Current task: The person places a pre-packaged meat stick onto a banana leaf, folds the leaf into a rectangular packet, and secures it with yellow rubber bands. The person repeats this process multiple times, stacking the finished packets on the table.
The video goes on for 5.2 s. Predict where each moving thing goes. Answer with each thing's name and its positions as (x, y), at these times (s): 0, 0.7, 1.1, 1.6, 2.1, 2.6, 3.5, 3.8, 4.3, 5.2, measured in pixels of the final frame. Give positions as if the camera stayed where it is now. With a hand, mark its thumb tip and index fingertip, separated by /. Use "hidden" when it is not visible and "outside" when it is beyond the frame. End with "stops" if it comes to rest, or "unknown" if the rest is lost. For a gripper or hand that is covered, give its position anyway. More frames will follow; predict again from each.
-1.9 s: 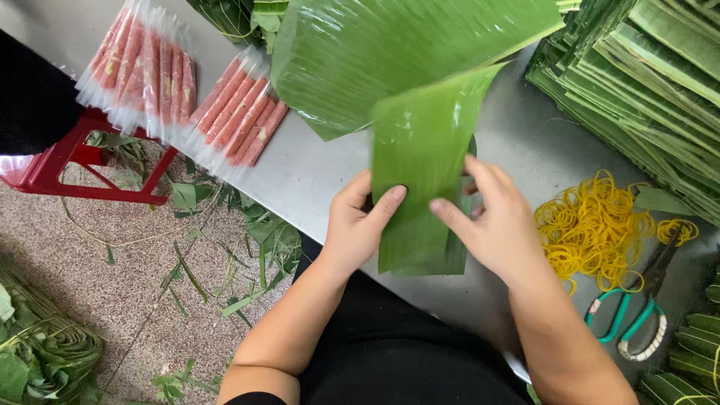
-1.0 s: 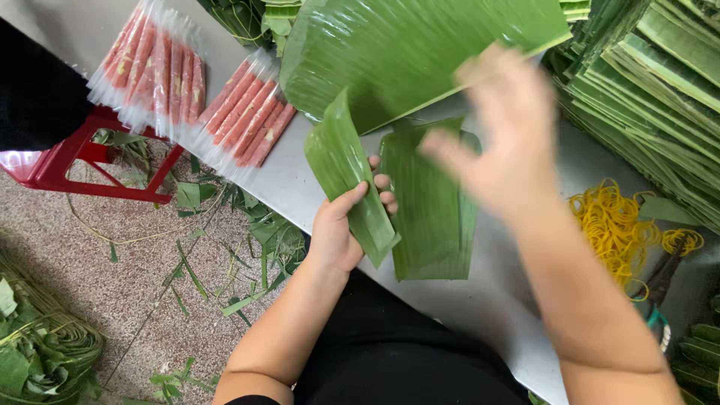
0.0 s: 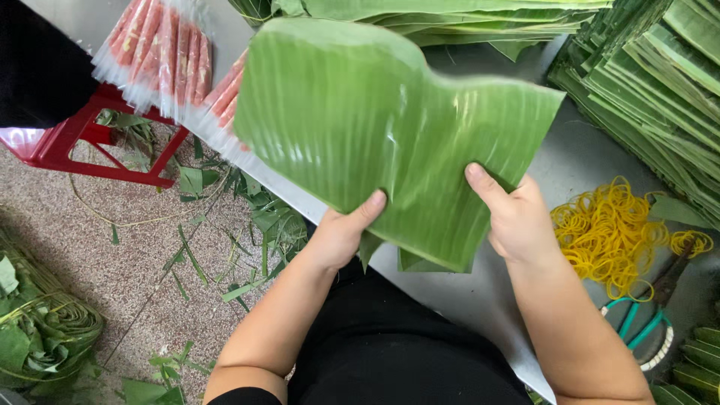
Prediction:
narrow banana leaf strip: (369, 247) (303, 246) hidden hidden hidden hidden hidden hidden hidden hidden
large glossy banana leaf: (382, 141) (259, 108) (378, 127) (405, 133) (458, 171) (427, 171) (309, 149) (280, 150) (95, 209) (311, 131)
banana leaf wrapper / packet: hidden (467, 185) (447, 181) stops
left hand: (379, 195)/(387, 177) (298, 198)/(297, 181) (404, 213)/(399, 193) (390, 190)/(395, 168) (370, 165)/(383, 167) (395, 192)/(404, 185) (334, 154)/(352, 137) (273, 143)/(298, 134) (4, 216)/(32, 177) (285, 113)/(318, 98)
right hand: (472, 174)/(459, 160) (480, 175)/(513, 127) (442, 220)/(446, 212) (445, 226)/(458, 215) (460, 243)/(450, 241) (416, 239)/(417, 213) (444, 210)/(440, 200) (460, 239)/(471, 264) (374, 235)/(362, 217) (393, 150)/(380, 135)

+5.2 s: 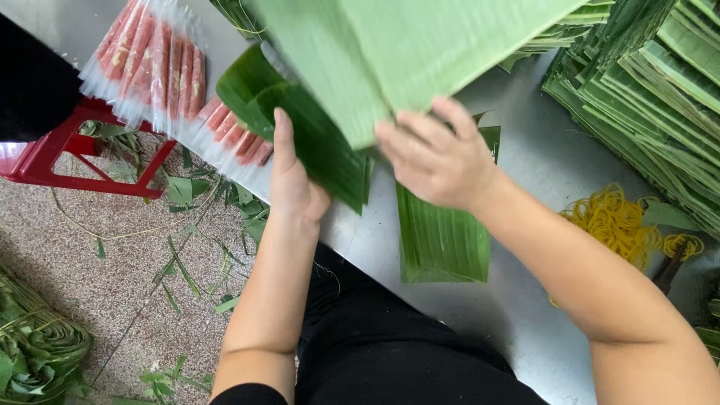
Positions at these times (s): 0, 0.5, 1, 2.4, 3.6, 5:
large glossy banana leaf: (309, 135) (226, 182) (353, 249) (436, 213) (440, 198) (434, 201)
large pale banana leaf: (416, 51) (536, 20) (502, 38) stops
plastic-wrapped meat stick: (278, 129) (278, 129) (278, 129) (278, 129) (316, 129) (415, 232)
left hand: (285, 117)/(316, 102) (161, 172)/(162, 138) (381, 241)/(382, 216) (430, 208)/(448, 210) (317, 152)/(305, 134) (396, 231)/(403, 213)
right hand: (393, 154)/(381, 139) (484, 41)/outside (419, 235)/(407, 212) (448, 308)/(435, 246) (422, 247)/(418, 218) (442, 253)/(436, 234)

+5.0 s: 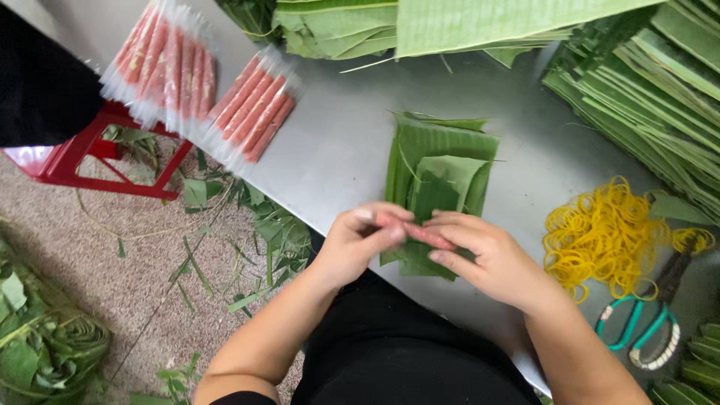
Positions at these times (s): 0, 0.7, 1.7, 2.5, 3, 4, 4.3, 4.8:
large glossy banana leaf: (433, 200) (439, 199) (437, 181) (426, 225) (418, 229) (424, 228) (420, 225) hidden
banana leaf wrapper / packet: (441, 152) (441, 152) (441, 152) (450, 193) (437, 192) (435, 188) stops
plastic-wrapped meat stick: (414, 231) (440, 219) hidden hidden hidden hidden hidden hidden
left hand: (395, 230)/(403, 212) (422, 224)/(419, 214) (429, 197)/(427, 182) (407, 275)/(426, 259) (403, 280)/(418, 265) (423, 222)/(425, 211) (420, 238)/(423, 217) (426, 221)/(429, 202)
right hand: (442, 252)/(435, 234) (455, 233)/(460, 223) (449, 202)/(448, 185) (442, 244)/(443, 225) (449, 259)/(435, 230) (434, 249)/(433, 223) (437, 241)/(438, 220) (438, 222)/(441, 198)

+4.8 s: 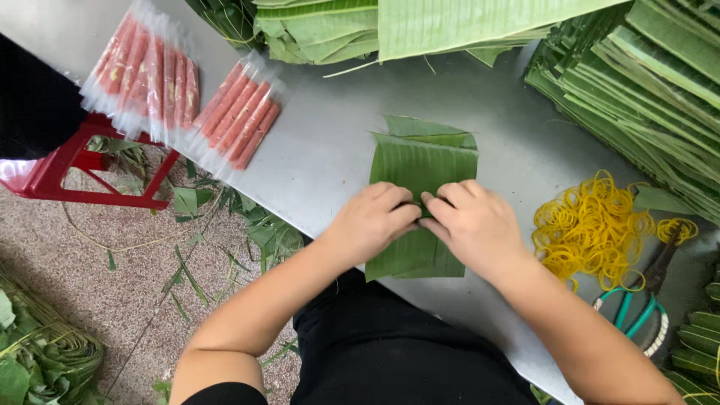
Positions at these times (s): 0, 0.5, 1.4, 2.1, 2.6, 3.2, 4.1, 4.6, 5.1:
banana leaf wrapper / packet: (422, 186) (415, 172) (413, 215) (422, 231) (437, 271) (436, 260) (433, 248) (440, 242) (433, 259)
yellow rubber band: hidden hidden hidden hidden hidden hidden hidden (556, 208) (448, 234)
left hand: (413, 222)/(415, 204) (415, 191)/(416, 139) (419, 238)/(423, 209) (419, 264)/(423, 205) (411, 256)/(447, 253) (428, 295)/(428, 217) (436, 287)/(423, 208) (437, 292)/(435, 201) (415, 300)/(422, 209)
right hand: (425, 223)/(427, 199) (425, 188)/(428, 151) (426, 275)/(418, 225) (420, 273)/(424, 220) (421, 266)/(424, 252) (441, 231)/(436, 214) (566, 212)/(579, 209) (553, 217)/(554, 213) (457, 246)/(452, 249)

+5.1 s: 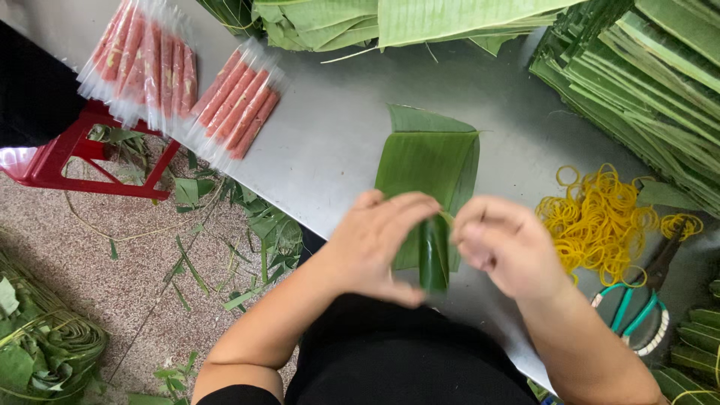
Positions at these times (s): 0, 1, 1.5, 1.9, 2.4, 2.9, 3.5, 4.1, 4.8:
banana leaf wrapper / packet: (434, 250) (403, 251) (417, 223) (392, 262) (344, 118) stops
large pale banana leaf: (461, 19) (461, 19) (461, 19) (461, 19) (472, 13) (484, 71) (429, 87) (413, 124) (361, 139)
yellow rubber band: (450, 225) (446, 214) (417, 220) (392, 262) (346, 118) stops
left hand: (415, 291)/(424, 199) (425, 260)/(372, 243) (434, 263)/(411, 172) (379, 302)/(409, 205) (371, 208)/(355, 173) (391, 206)/(387, 182) (319, 145)/(335, 138) (355, 168)/(359, 147) (382, 187)/(386, 167)
right hand: (459, 236)/(454, 240) (455, 228)/(425, 180) (430, 264)/(413, 216) (434, 218)/(420, 227) (470, 33)/(446, 49) (459, 162)/(454, 157) (493, 199)/(483, 209) (489, 176)/(481, 157) (422, 220)/(436, 199)

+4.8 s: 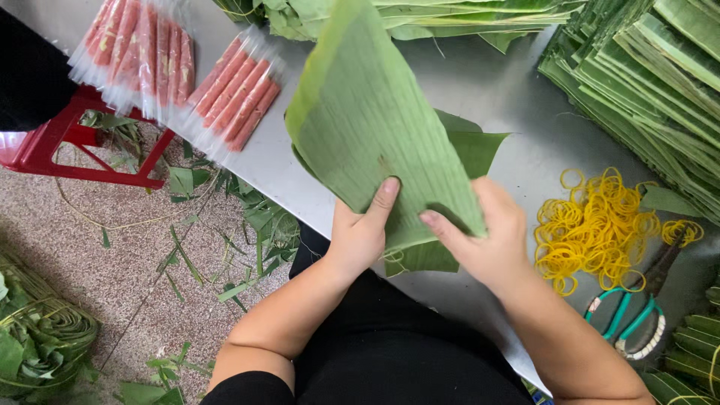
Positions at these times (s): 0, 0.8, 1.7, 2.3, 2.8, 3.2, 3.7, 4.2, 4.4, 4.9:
large pale banana leaf: (377, 135) (305, 166) (122, 130) (407, 282) (420, 285) (472, 186) (454, 199) stops
plastic-wrapped meat stick: hidden hidden hidden (261, 115) (261, 115) (261, 115) (279, 98) (320, 116) (264, 96) (240, 71)
left hand: (390, 184)/(393, 164) (342, 156)/(335, 132) (122, 144)/(130, 79) (395, 204)/(434, 219) (434, 273)/(435, 191) (356, 163)/(347, 130) (266, 111)/(254, 104) (320, 143)/(311, 125) (269, 122)/(265, 118) (234, 98)/(220, 67)
right hand: (429, 218)/(443, 198) (428, 218)/(414, 212) (417, 242)/(414, 238) (412, 294)/(390, 273) (429, 247)/(455, 247) (481, 230)/(480, 210) (428, 252)/(416, 228) (424, 251)/(421, 221) stops

